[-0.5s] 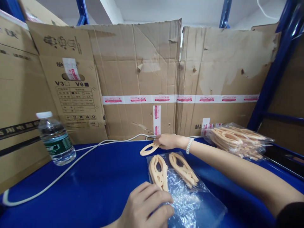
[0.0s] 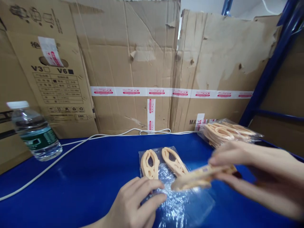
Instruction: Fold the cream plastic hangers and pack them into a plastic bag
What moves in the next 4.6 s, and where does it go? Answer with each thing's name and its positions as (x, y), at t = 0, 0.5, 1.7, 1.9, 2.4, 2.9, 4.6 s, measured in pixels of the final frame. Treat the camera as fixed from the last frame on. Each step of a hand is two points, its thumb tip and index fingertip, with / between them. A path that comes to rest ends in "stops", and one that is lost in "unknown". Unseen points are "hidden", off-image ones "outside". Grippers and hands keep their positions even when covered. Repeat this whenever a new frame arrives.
cream folding plastic hanger: (202, 177) (180, 184) hidden hidden hidden hidden hidden
clear plastic bag of cream hangers: (171, 185) (168, 187) (171, 181) (171, 178) (165, 172) (164, 173) (160, 167)
left hand: (149, 199)/(166, 200) (148, 196)/(168, 189) unknown
right hand: (212, 164)/(206, 158) (187, 211)/(189, 221) (204, 198)/(208, 194) (201, 191)/(206, 189) (196, 177)/(202, 183) (189, 169)/(195, 180) (190, 183)/(181, 184)

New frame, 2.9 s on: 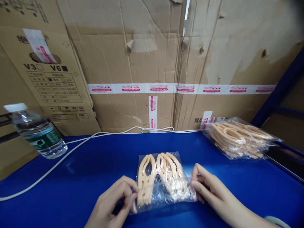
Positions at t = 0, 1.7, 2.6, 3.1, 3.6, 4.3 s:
clear plastic bag of cream hangers: (162, 181) (159, 174) (115, 179) (115, 175) (108, 167) hidden
left hand: (132, 191)/(127, 210) (133, 199)/(139, 193) (95, 145)/(96, 156) (91, 149)/(96, 141) (120, 181)/(127, 162) unknown
right hand: (190, 178)/(196, 188) (190, 194)/(180, 191) (136, 148)/(139, 158) (143, 150)/(138, 145) (194, 165)/(191, 145) (208, 147)/(206, 132)

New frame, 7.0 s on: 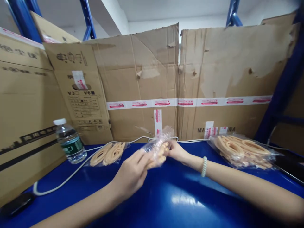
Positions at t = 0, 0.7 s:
clear plastic bag of cream hangers: (157, 149) (149, 176)
left hand: (146, 168)/(154, 162) (134, 167)/(131, 175)
right hand: (158, 154)/(158, 147) (182, 185)/(173, 187)

